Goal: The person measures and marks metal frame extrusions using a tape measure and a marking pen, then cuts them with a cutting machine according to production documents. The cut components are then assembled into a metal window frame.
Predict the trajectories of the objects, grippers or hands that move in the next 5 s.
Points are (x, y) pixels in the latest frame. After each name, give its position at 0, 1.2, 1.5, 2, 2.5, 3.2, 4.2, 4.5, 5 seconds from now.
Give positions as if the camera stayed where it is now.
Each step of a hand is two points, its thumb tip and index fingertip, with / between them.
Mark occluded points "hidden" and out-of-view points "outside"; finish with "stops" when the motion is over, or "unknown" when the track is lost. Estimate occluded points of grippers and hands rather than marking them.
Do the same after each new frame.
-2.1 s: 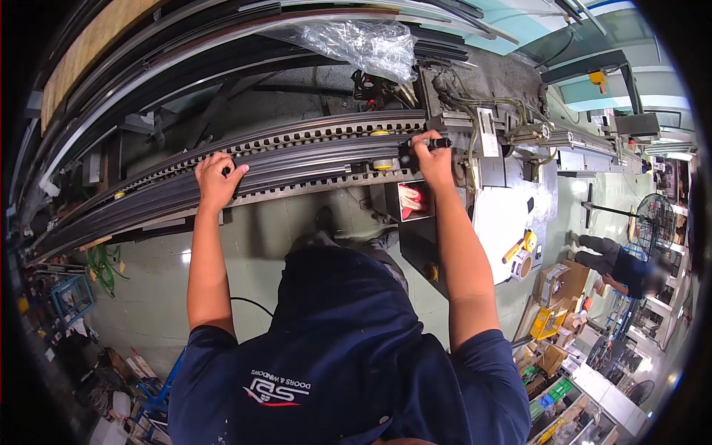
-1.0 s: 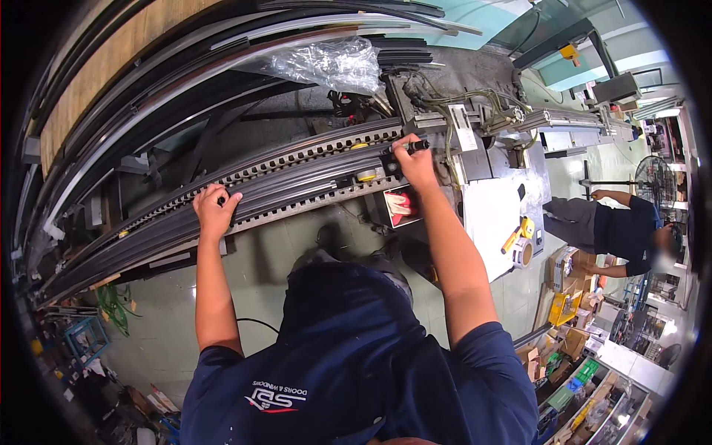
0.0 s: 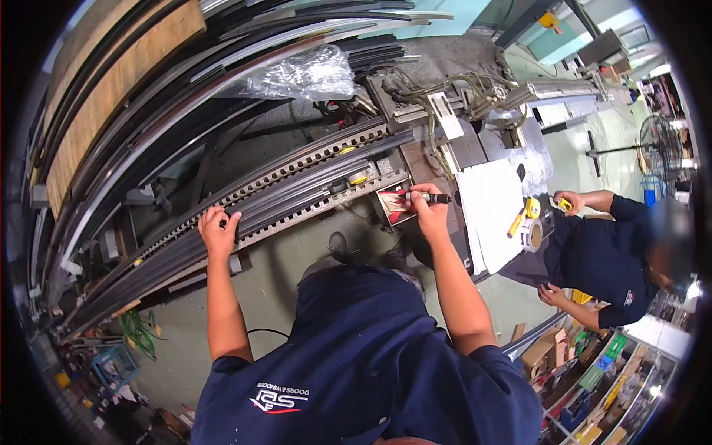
black marker pen: (431, 198) (404, 147) (408, 146) (408, 146) (409, 145) (426, 179) (386, 242) (383, 246) (380, 248)
small black marker cap: (222, 224) (210, 232) (210, 233) (210, 233) (210, 233) (207, 231) (352, 252) (354, 263) (354, 267)
left hand: (238, 215)/(225, 223) (225, 225)/(212, 233) (226, 225)/(213, 233) (226, 224)/(213, 233) (226, 224)/(214, 233) (223, 226)/(210, 233) (363, 261)/(360, 251) (356, 262)/(356, 267) (360, 263)/(361, 271)
right hand: (412, 193)/(412, 192) (383, 148)/(388, 148) (386, 146)/(391, 148) (388, 149)/(393, 148) (389, 148)/(393, 147) (401, 175)/(405, 178) (377, 245)/(373, 246) (370, 252)/(366, 254) (365, 255)/(364, 261)

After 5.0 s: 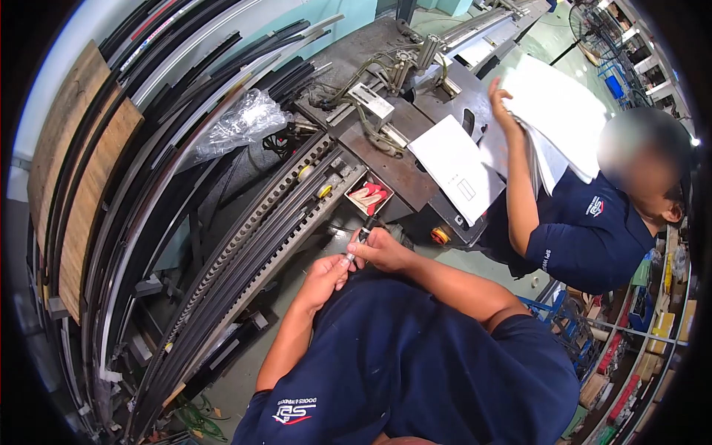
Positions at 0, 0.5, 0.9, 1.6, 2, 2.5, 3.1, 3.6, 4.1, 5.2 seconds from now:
left hand: (348, 258)/(354, 265) (328, 249)/(328, 262) (333, 253)/(332, 260) (514, 339)/(507, 339) (521, 335)/(516, 331) (543, 270)/(538, 271) (556, 239)/(552, 242) (543, 231)/(539, 236) (525, 175)/(523, 181) (562, 157)/(559, 159)
right hand: (348, 247)/(351, 254) (356, 198)/(363, 190) (368, 221)/(377, 195) (519, 353)/(519, 348) (541, 361)/(541, 359) (569, 305)/(570, 303) (563, 265)/(559, 269) (581, 218)/(578, 220) (567, 153)/(566, 156) (501, 34)/(497, 24)

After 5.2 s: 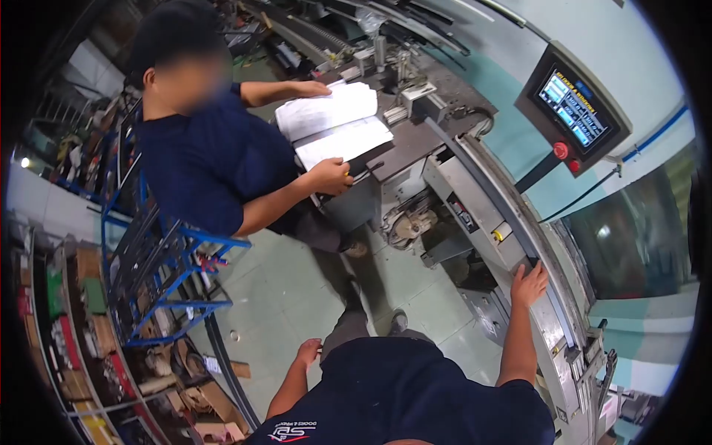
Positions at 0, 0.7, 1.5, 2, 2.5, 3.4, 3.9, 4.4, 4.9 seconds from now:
long dark grey metal strip: (506, 211) (488, 231) (513, 105) (201, 161) (138, 222) (133, 174) (161, 110) (200, 66) (186, 64)
left hand: (319, 338)/(321, 340) (331, 351)/(333, 357) (328, 337)/(328, 336) (269, 347)/(270, 335) (229, 349)/(236, 348) (118, 266)/(123, 264) (127, 191)/(135, 190) (146, 141)/(150, 141) (152, 116)/(151, 117)
right hand: (523, 265)/(541, 260) (522, 326)/(526, 336) (457, 309)/(447, 321) (211, 316)/(222, 326) (128, 281)/(139, 298) (126, 151)/(124, 161) (157, 93)/(154, 100) (193, 56)/(188, 64) (169, 69)/(168, 75)

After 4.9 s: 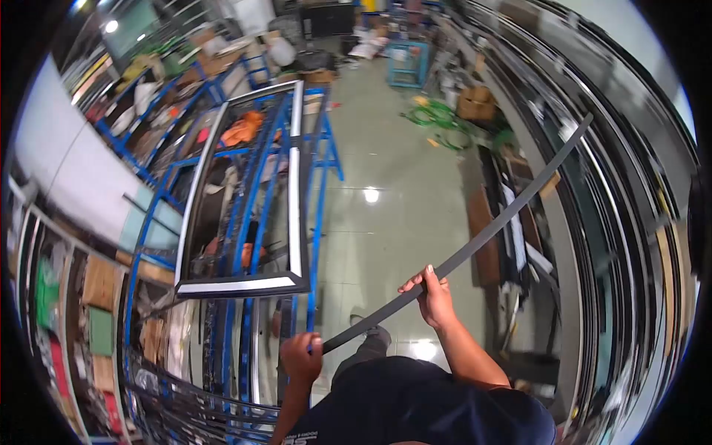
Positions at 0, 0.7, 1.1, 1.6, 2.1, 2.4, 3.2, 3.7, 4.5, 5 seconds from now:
long dark grey metal strip: (462, 256) (301, 144) (281, 150) (289, 147) (284, 163) (283, 187) (282, 176) (238, 165) (192, 187) (196, 184)
left hand: (318, 342)/(312, 337) (292, 259)/(286, 273) (284, 238)/(274, 245) (293, 234)/(285, 239) (290, 221)/(283, 227) (288, 224)/(283, 231) (288, 225)/(281, 230) (243, 243)/(234, 247) (184, 266)/(177, 267) (184, 263)/(177, 262)
right hand: (432, 264)/(419, 279) (297, 175)/(294, 165) (285, 173)/(279, 171) (293, 171)/(290, 169) (290, 165)/(286, 164) (291, 168)/(287, 168) (292, 168)/(287, 165) (244, 177)/(239, 173) (195, 205)/(191, 202) (196, 200)/(192, 196)

